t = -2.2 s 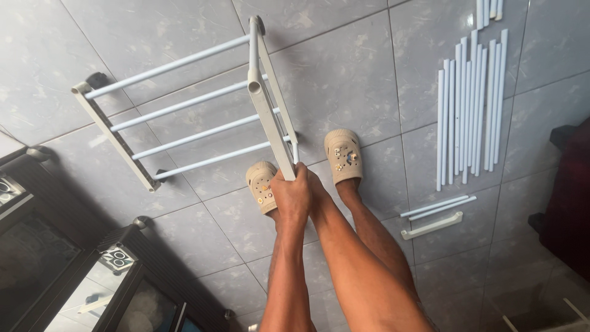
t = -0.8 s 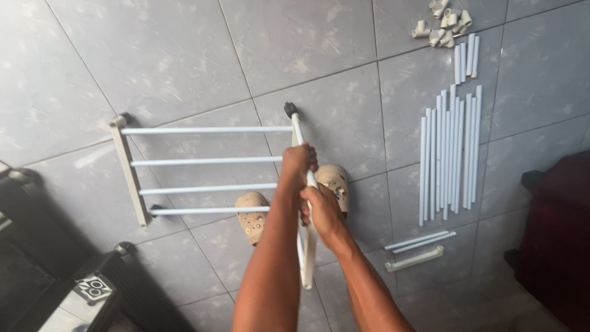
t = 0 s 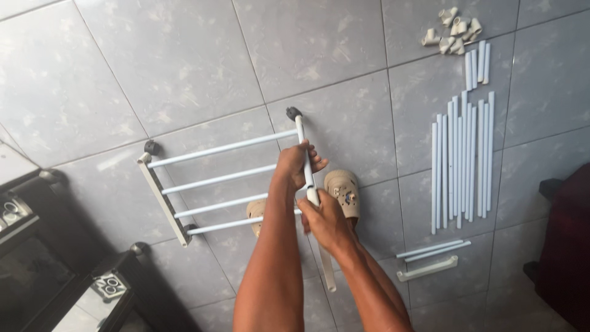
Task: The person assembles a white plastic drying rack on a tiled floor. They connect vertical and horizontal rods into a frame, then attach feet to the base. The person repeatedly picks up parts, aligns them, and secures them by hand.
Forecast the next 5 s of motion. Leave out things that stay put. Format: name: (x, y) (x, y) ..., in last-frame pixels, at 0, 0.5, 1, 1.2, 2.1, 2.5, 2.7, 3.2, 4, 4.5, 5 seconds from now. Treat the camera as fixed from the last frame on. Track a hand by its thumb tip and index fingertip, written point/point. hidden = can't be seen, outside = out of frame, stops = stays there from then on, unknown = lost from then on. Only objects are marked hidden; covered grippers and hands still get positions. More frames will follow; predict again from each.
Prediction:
wheeled rack base with rods: (232, 189) (242, 191) (234, 187) (235, 188) (235, 175) (263, 136) (262, 136) (272, 143) (277, 153) (282, 150) (270, 138)
beige plastic side bracket: (324, 247) (331, 220) (335, 222) (334, 217) (336, 204) (381, 218) (381, 218) (379, 217) (368, 216) (363, 207) (374, 216)
white upright rod: (320, 234) (323, 224) (324, 228) (324, 229) (320, 217) (319, 225) (320, 227) (329, 236) (331, 236) (331, 229) (328, 217)
left hand: (303, 138)/(311, 144) (322, 239)/(332, 244) (331, 231)/(338, 238) (334, 230)/(335, 238) (324, 223)/(332, 225) (323, 224)/(327, 226) (322, 222)/(331, 225) (360, 259)/(347, 242) (354, 255)/(345, 258) (349, 252)/(341, 253) (351, 255)/(357, 233)
right hand: (299, 196)/(301, 204) (326, 263)/(348, 241) (328, 263)/(337, 274) (326, 263)/(336, 275) (322, 236)/(319, 248) (349, 233)/(347, 248) (347, 230)/(341, 238) (342, 232)/(324, 235) (385, 161)/(386, 150) (391, 163)/(394, 150) (337, 230)/(332, 222)

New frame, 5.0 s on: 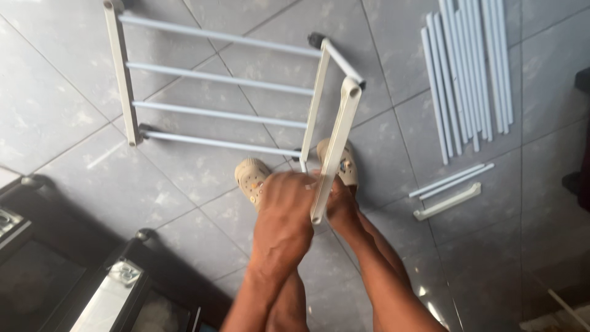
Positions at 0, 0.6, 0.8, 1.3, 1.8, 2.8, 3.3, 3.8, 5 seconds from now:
wheeled rack base with rods: (221, 96) (220, 110) (220, 117) (211, 124) (206, 104) (197, 127) (198, 151) (185, 130) (197, 131)
beige plastic side bracket: (334, 152) (306, 126) (263, 133) (307, 193) (208, 228) (191, 255) (286, 279) (197, 272) (245, 274)
white upright rod: (306, 172) (315, 162) (317, 158) (311, 154) (297, 164) (289, 169) (284, 159) (280, 174) (294, 204)
left hand: (314, 202)/(317, 175) (311, 200)/(321, 179) (306, 191)/(316, 170) (318, 195)/(302, 198) (270, 204)/(275, 185) (258, 221)/(257, 192) (269, 203)/(256, 197) (254, 226)/(253, 198) (291, 241)/(284, 228)
right hand: (317, 185)/(313, 177) (296, 187)/(302, 169) (298, 181)/(306, 170) (300, 157)/(308, 172) (277, 191)/(287, 190) (257, 201)/(268, 202) (253, 173)/(268, 182) (255, 200)/(269, 201) (301, 204)/(292, 205)

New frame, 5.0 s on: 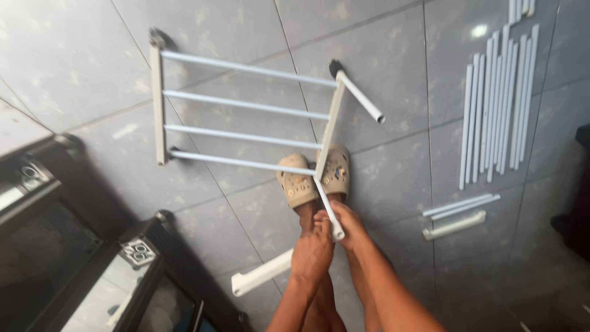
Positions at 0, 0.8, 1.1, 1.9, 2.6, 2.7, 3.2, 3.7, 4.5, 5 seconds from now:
wheeled rack base with rods: (245, 120) (241, 154) (242, 143) (433, 68) (293, 140) (274, 136) (273, 109) (288, 70) (304, 52) (311, 42)
beige plastic side bracket: (281, 263) (327, 230) (320, 225) outside outside outside outside outside outside outside
white upright rod: (326, 203) (325, 200) (327, 185) outside outside (311, 311) (260, 262) (206, 250) (223, 224) (209, 224)
left hand: (328, 237)/(323, 224) (334, 224)/(322, 215) (331, 216)/(320, 225) outside outside outside outside/(111, 302) (354, 230)/(316, 215) (359, 217)/(318, 208) (365, 224)/(337, 197)
right hand: (334, 204)/(325, 204) (326, 189)/(317, 199) (322, 196)/(323, 182) outside outside outside (360, 185)/(374, 184) (335, 158)/(364, 159) (350, 156)/(383, 165) (357, 160)/(378, 165)

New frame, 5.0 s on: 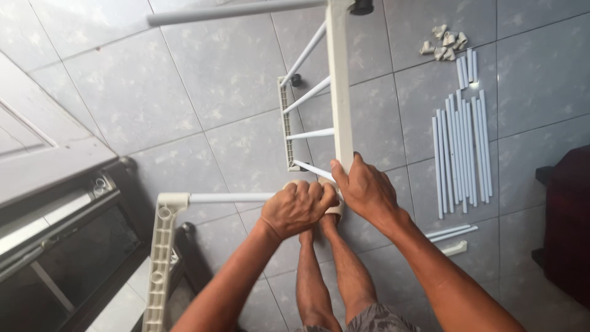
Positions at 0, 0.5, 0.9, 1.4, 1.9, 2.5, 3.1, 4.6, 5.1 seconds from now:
wheeled rack base with rods: (313, 111) (317, 111) (310, 117) (297, 112) (300, 114) (301, 121) (283, 124) (297, 134) (297, 134)
beige plastic side bracket: (161, 260) (160, 264) (156, 278) (158, 277) (147, 284) (140, 217) (218, 250) (343, 194) (392, 210)
white upright rod: (256, 197) (258, 202) (251, 221) (225, 234) (246, 218) (234, 207) (261, 219) (374, 219) (436, 256)
left hand: (339, 202)/(325, 187) (330, 202)/(322, 192) (332, 215)/(318, 210) (337, 212)/(319, 221) (327, 211)/(308, 208) (284, 210)/(298, 191) (307, 207)/(303, 199) (373, 247)/(362, 222) (404, 216)/(391, 201)
right hand: (335, 167)/(348, 173) (334, 166)/(348, 174) (328, 175)/(345, 177) (319, 180)/(337, 182) (323, 175)/(339, 182) (339, 164)/(344, 171) (342, 163)/(344, 164) (377, 220)/(367, 227) (407, 231)/(407, 252)

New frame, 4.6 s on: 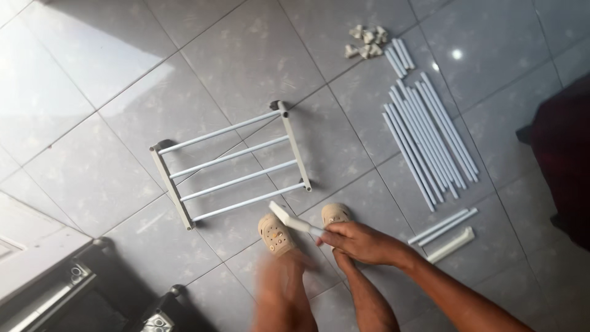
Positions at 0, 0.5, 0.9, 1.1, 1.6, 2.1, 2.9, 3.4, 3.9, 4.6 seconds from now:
beige plastic side bracket: (284, 216) (324, 224) (315, 222) (270, 244) (296, 251) (310, 219) (310, 214) (312, 220) (292, 279) (283, 281)
white upright rod: (323, 234) (394, 260) (398, 251) (396, 271) (397, 236) (405, 273) (403, 267) (398, 262) (404, 230) (403, 235)
left hand: (324, 268)/(310, 241) (333, 230)/(325, 213) (325, 215)/(314, 227) (329, 234)/(315, 228) (314, 206)/(310, 218) (319, 220)/(313, 212) (323, 218)/(315, 207) (325, 223)/(314, 214) (320, 206)/(321, 218) (318, 208)/(318, 215)
right hand: (323, 236)/(320, 244) (352, 241)/(360, 265) (341, 242)/(358, 237) (345, 257)/(353, 268) (338, 234)/(352, 227) (347, 235)/(356, 260) (347, 237)/(354, 259) (339, 240)/(351, 256) (339, 225)/(353, 218) (336, 229)/(348, 219)

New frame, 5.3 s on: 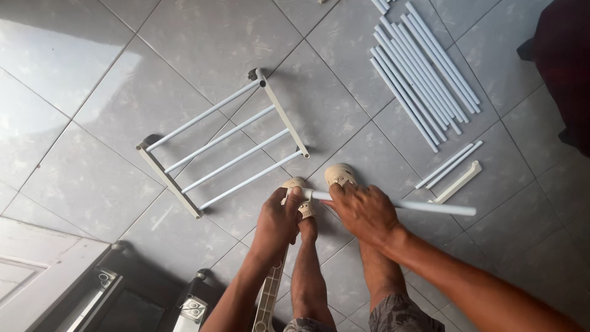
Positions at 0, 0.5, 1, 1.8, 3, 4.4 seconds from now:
beige plastic side bracket: (275, 269) (282, 257) (450, 178) (433, 80) (429, 92) (445, 102)
white upright rod: (395, 203) (405, 232) (427, 193) (396, 86) (391, 80) (391, 80)
left hand: (299, 190)/(302, 201) (306, 188)/(304, 194) (399, 163)/(395, 163) (405, 96)/(399, 96) (403, 106)/(396, 102) (410, 121)/(406, 119)
right hand: (325, 201)/(338, 191) (340, 215)/(348, 218) (432, 173)/(432, 168) (398, 78)/(399, 81) (412, 110)/(408, 109) (410, 123)/(406, 121)

